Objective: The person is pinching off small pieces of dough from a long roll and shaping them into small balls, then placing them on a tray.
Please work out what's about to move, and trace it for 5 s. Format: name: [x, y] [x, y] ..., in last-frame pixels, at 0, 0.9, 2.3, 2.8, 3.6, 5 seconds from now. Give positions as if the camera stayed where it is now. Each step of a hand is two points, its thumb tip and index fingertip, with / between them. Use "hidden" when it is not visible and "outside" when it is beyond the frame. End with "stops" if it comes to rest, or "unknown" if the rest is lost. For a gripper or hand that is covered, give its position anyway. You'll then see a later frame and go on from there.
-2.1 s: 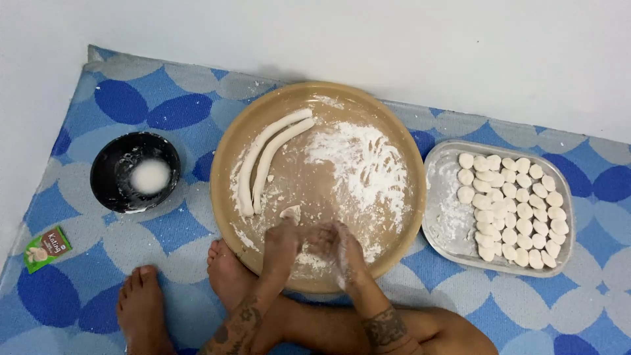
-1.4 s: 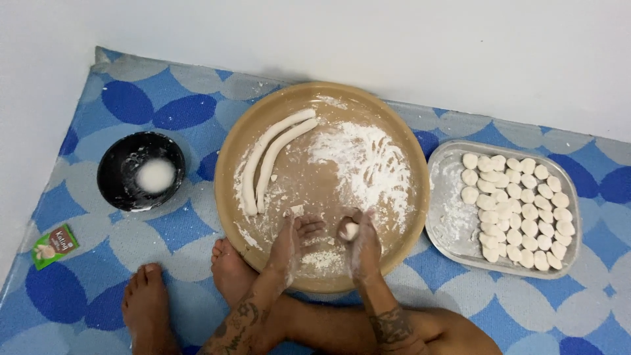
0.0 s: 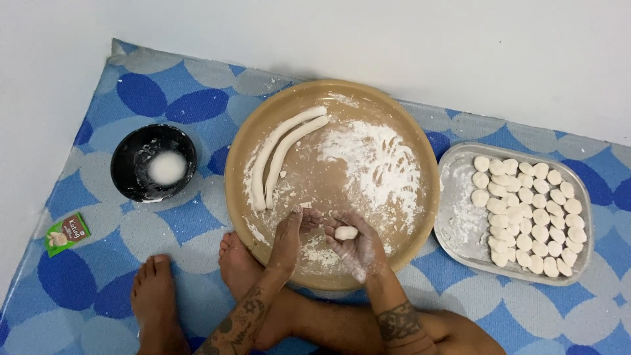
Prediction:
small white dough ball: [345, 233] [358, 226] [358, 239] [312, 247] hidden [328, 223]
left hand: [294, 208]/[318, 217] [297, 209]/[318, 220] [298, 211]/[320, 217] [301, 215]/[319, 233] [283, 209]/[314, 216] [330, 234]/[323, 215]
right hand: [357, 210]/[340, 214] [367, 207]/[360, 210] [369, 206]/[353, 225] [395, 211]/[355, 200] [374, 204]/[363, 222] [344, 215]/[329, 217]

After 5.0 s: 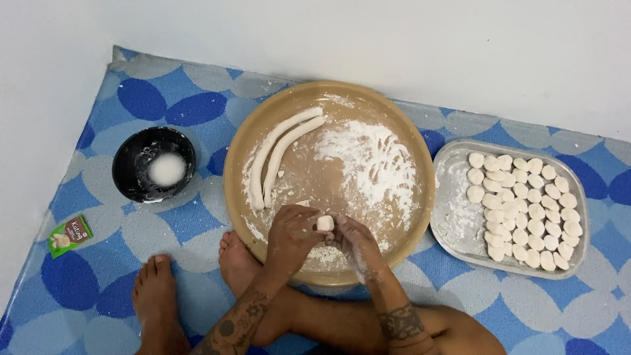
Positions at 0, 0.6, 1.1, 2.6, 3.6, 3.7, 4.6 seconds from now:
left hand: [328, 234]/[320, 216] [323, 225]/[321, 215] [324, 228]/[320, 216] [319, 223]/[319, 229] stops
right hand: [341, 215]/[327, 218] [341, 217]/[332, 218] [339, 218]/[332, 218] [336, 222]/[331, 217] [332, 225]/[332, 220] stops

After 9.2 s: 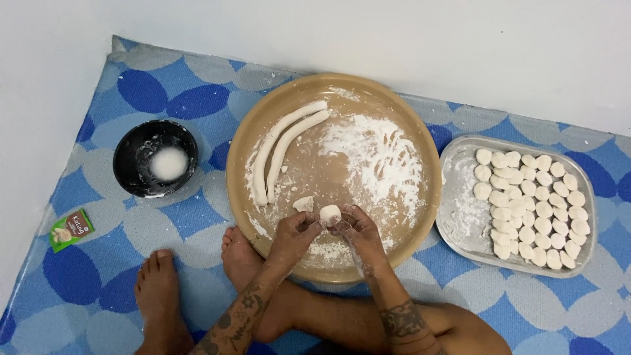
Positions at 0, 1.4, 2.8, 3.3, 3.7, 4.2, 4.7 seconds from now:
small white dough ball: [330, 214] [330, 217] [430, 195] [479, 188] [509, 190] [505, 186] hidden
left hand: [319, 227]/[322, 228] [320, 225]/[320, 227] [403, 205]/[401, 198] [450, 197]/[448, 194] [478, 199]/[477, 196] [475, 200]/[473, 193] [460, 207]/[461, 200]
right hand: [333, 219]/[336, 208] [339, 219]/[340, 211] [416, 201]/[417, 194] [471, 198]/[467, 193] [506, 205]/[504, 200] [498, 203]/[496, 195] [489, 197]/[488, 192]

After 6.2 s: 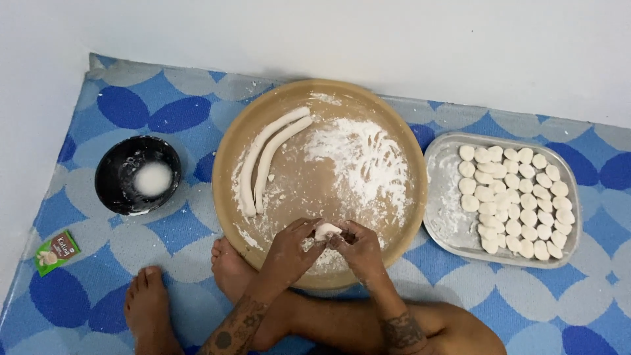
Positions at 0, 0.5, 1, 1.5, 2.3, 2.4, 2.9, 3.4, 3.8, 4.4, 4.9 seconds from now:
rough lump of white dough: [325, 231] [315, 220] [321, 230] [321, 229] [301, 225] [304, 220] [308, 224] [317, 229] [306, 239] stops
small white dough piece: hidden [339, 225] [337, 234] [339, 234] [343, 228] [341, 226] [341, 231] [348, 228] [352, 235] [346, 221] [330, 229]
left hand: [325, 242]/[326, 222] [324, 234]/[315, 211] [327, 246]/[323, 221] [325, 241]/[322, 220] [301, 232]/[287, 207] [306, 231]/[303, 212] [305, 232]/[306, 220] [312, 240]/[317, 223] [297, 233]/[293, 218] [288, 199]/[294, 204] [321, 234]/[314, 226]
right hand: [331, 238]/[332, 227] [344, 219]/[338, 213] [331, 234]/[329, 230] [324, 235]/[325, 225] [346, 235]/[344, 219] [345, 226]/[340, 216] [342, 223]/[338, 217] [338, 228]/[334, 226] [355, 220]/[357, 217] [345, 217]/[342, 211] [333, 225]/[328, 219]

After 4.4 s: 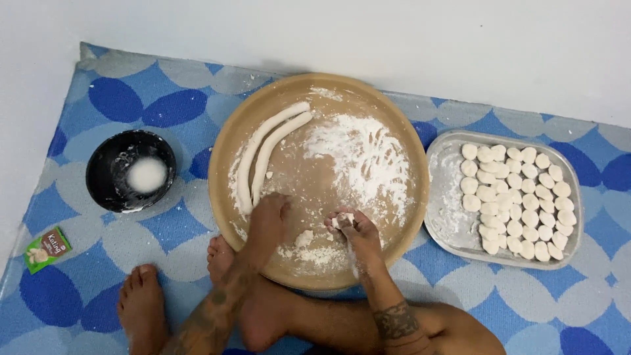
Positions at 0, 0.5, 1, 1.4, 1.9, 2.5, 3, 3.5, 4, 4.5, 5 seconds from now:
rough lump of white dough: [304, 239] [304, 239] [304, 239] [304, 239] hidden hidden [302, 236] [308, 231] [291, 229] [288, 232] hidden
small white dough piece: [343, 220] [327, 229] [332, 226] [330, 224] [320, 229] [323, 237] [348, 225] [329, 234] [352, 229] [339, 217] [331, 230]
left hand: [284, 198]/[290, 203] [318, 234]/[310, 226] [270, 178]/[268, 184] [276, 189]/[281, 189] [315, 235]/[308, 229] [325, 247]/[326, 228] [304, 246]/[301, 228] [306, 239]/[309, 228] [293, 237]/[291, 224] [299, 231]/[292, 219] [305, 219]/[305, 213]
right hand: [342, 216]/[339, 210] [330, 225]/[324, 218] [342, 212]/[330, 213] [338, 219]/[330, 212] [326, 233]/[319, 217] [333, 224]/[324, 231] [346, 217]/[340, 219] [314, 235]/[320, 230] [352, 218]/[351, 214] [343, 210]/[335, 205] [335, 214]/[330, 214]

